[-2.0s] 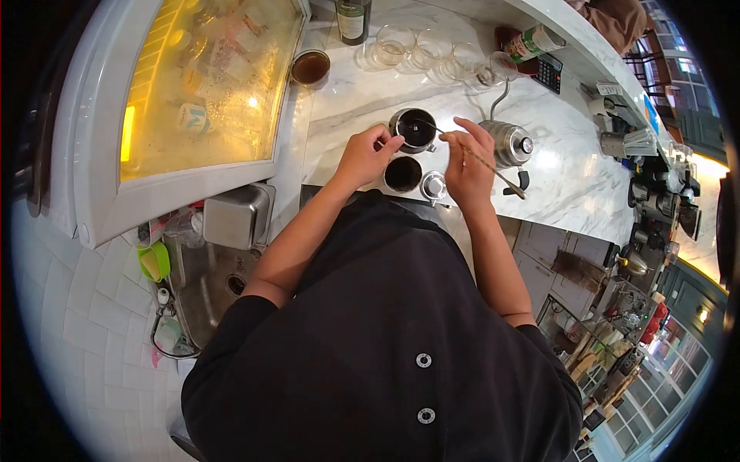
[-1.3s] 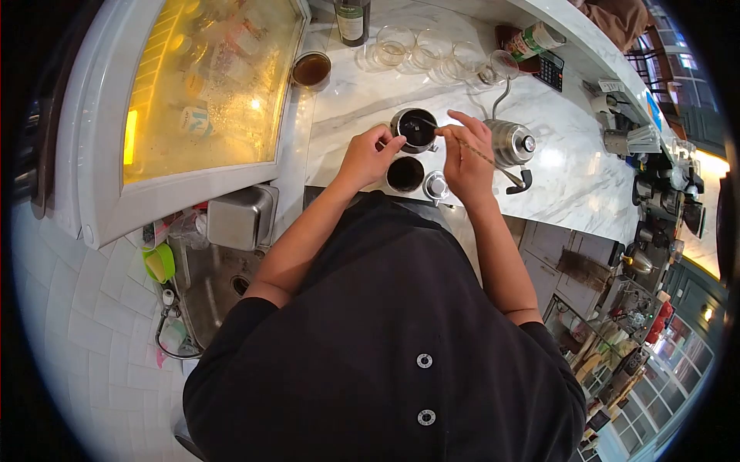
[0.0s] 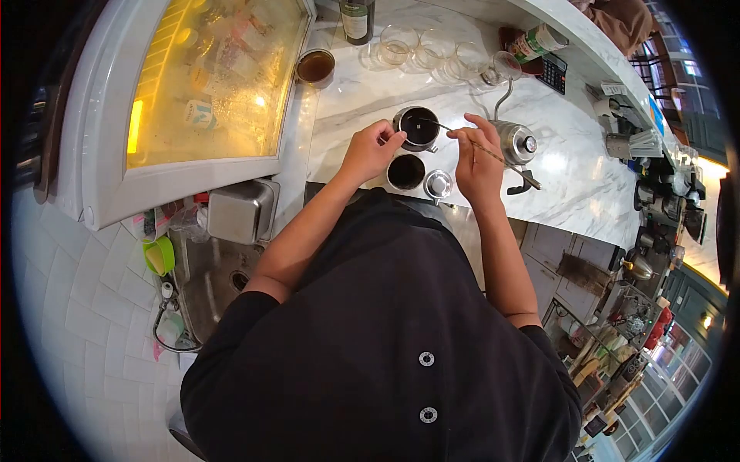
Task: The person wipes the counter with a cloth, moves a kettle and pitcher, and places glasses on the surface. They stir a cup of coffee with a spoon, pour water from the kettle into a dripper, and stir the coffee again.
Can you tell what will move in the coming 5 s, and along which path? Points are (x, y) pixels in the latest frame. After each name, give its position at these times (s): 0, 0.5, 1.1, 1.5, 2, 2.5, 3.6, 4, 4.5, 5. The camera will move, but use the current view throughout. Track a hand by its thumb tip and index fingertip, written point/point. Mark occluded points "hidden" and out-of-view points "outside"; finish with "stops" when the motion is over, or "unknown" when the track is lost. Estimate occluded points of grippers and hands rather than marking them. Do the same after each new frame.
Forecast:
long twisted metal bar spoon: (479, 147) (490, 154) (521, 158) (491, 154) (483, 156) (494, 162) (504, 212) (517, 254) (537, 265) (534, 252)
white paper cup of coffee grounds: (405, 172) (405, 172) (405, 172) (405, 172) (405, 172) (405, 172) (403, 199) (432, 229) (442, 239) (439, 235)
left hand: (403, 135)/(392, 143) (400, 128)/(388, 135) (405, 114)/(396, 125) (401, 125)/(390, 133) (399, 129)/(387, 135) (370, 140)/(368, 129) (418, 209)/(388, 179) (446, 234)/(415, 203) (456, 242)/(424, 215) (452, 238)/(421, 212)
right hand: (456, 134)/(453, 134) (466, 139)/(460, 140) (491, 139)/(482, 138) (468, 139)/(461, 138) (459, 143)/(453, 142) (467, 146)/(462, 144) (498, 205)/(484, 205) (515, 247)/(504, 244) (520, 257)/(509, 257) (523, 246)/(505, 244)

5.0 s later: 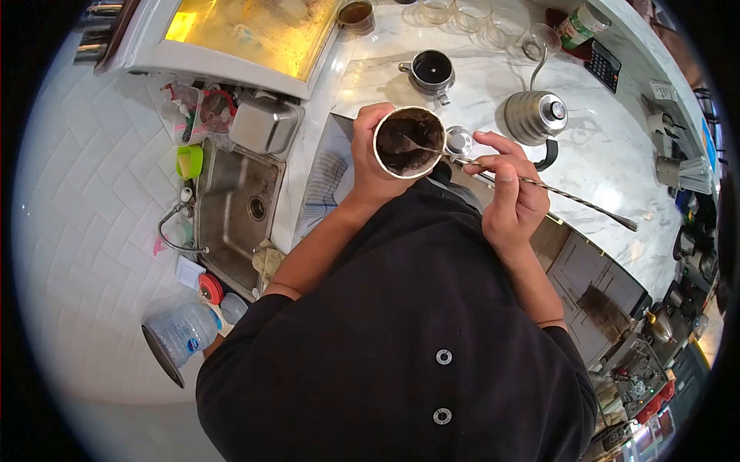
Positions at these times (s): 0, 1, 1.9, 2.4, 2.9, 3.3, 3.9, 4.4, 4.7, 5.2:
long twisted metal bar spoon: (518, 178) (471, 94) (428, 69) (436, 64) (439, 67) (445, 66) (445, 84) (431, 73) (425, 68) (441, 65)
white paper cup of coffee grounds: (409, 142) (375, 82) (381, 70) (379, 71) (379, 74) (374, 71) (376, 80) (376, 73) (378, 72) (388, 73)
left hand: (434, 163)/(390, 110) (391, 101)/(361, 68) (393, 95)/(370, 47) (392, 93)/(369, 46) (392, 96)/(370, 49) (392, 93)/(368, 51) (386, 102)/(372, 67) (390, 94)/(373, 53) (393, 92)/(370, 49) (400, 95)/(383, 51)
right hand: (500, 162)/(481, 160) (461, 86)/(459, 83) (430, 71)/(420, 71) (436, 64)/(423, 65) (431, 67)/(419, 66) (464, 69)/(446, 69) (448, 82)/(444, 82) (435, 73)/(425, 73) (416, 67)/(409, 67) (441, 65)/(426, 65)

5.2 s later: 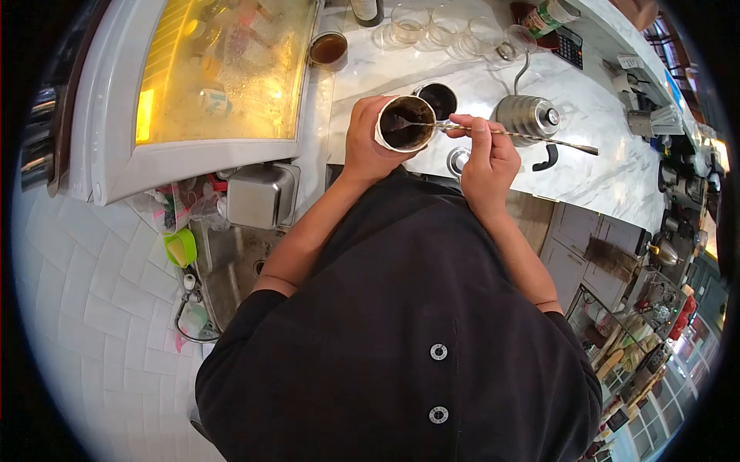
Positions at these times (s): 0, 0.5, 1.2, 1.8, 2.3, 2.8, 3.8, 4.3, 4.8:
long twisted metal bar spoon: (495, 132) (537, 134) (528, 123) (381, 39) (373, 14) (372, 13) (367, 24) stops
white paper cup of coffee grounds: (406, 124) (381, 116) (390, 124) (370, 96) (374, 66) stops
left hand: (421, 143)/(399, 102) (403, 136)/(374, 104) (405, 144)/(377, 106) (389, 112)/(362, 86) (393, 78)/(363, 60) (390, 80)/(357, 59) (388, 94)/(351, 72) (403, 162)/(385, 138) (413, 167)/(400, 152)
right hand: (478, 120)/(457, 118) (538, 124)/(516, 119) (518, 113)/(500, 109) (370, 57)/(380, 62) (363, 27)/(373, 34) (362, 31)/(372, 36) (401, 29)/(407, 34) (548, 152)/(540, 149) (541, 146)/(533, 158)

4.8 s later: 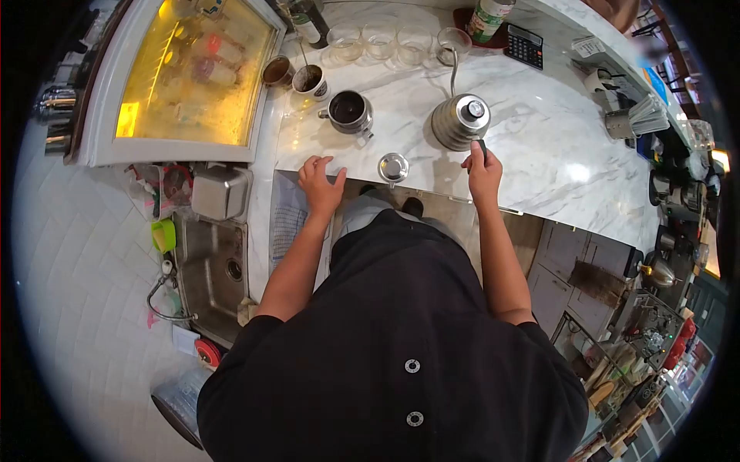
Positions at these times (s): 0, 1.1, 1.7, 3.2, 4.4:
steel gooseneck kettle: (460, 121) (419, 173) (391, 167) (395, 176) (389, 172)
left hand: (344, 172)/(331, 159) (317, 141)/(302, 126) stops
right hand: (471, 144)/(466, 159) (467, 200)/(482, 226) (432, 192)/(448, 221) (439, 199)/(445, 222) (432, 191)/(441, 212)

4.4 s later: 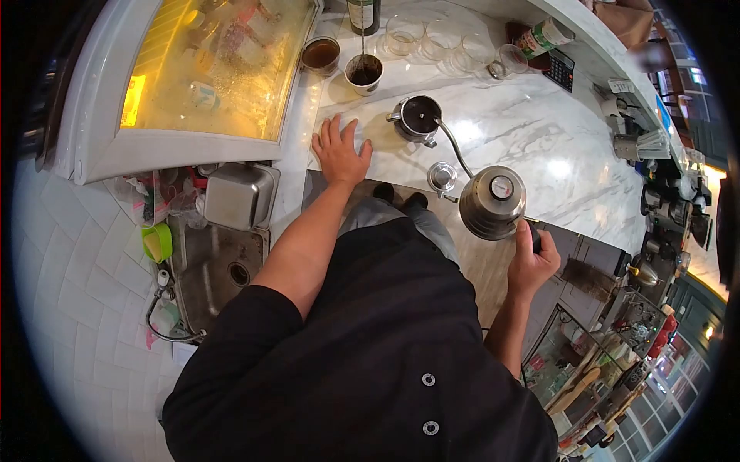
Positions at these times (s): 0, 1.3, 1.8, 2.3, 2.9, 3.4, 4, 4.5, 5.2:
steel gooseneck kettle: (493, 202) (494, 210) (489, 202) (493, 197) (497, 201) (494, 203) (495, 204) (492, 195) (505, 159)
right hand: (520, 221)/(523, 239) (522, 226)/(525, 244) (515, 220)/(521, 235) (521, 213)/(525, 230) (527, 220)/(530, 238) (523, 221)/(528, 240) (530, 223)/(529, 239) (534, 219)/(527, 233) (545, 179)/(535, 196)

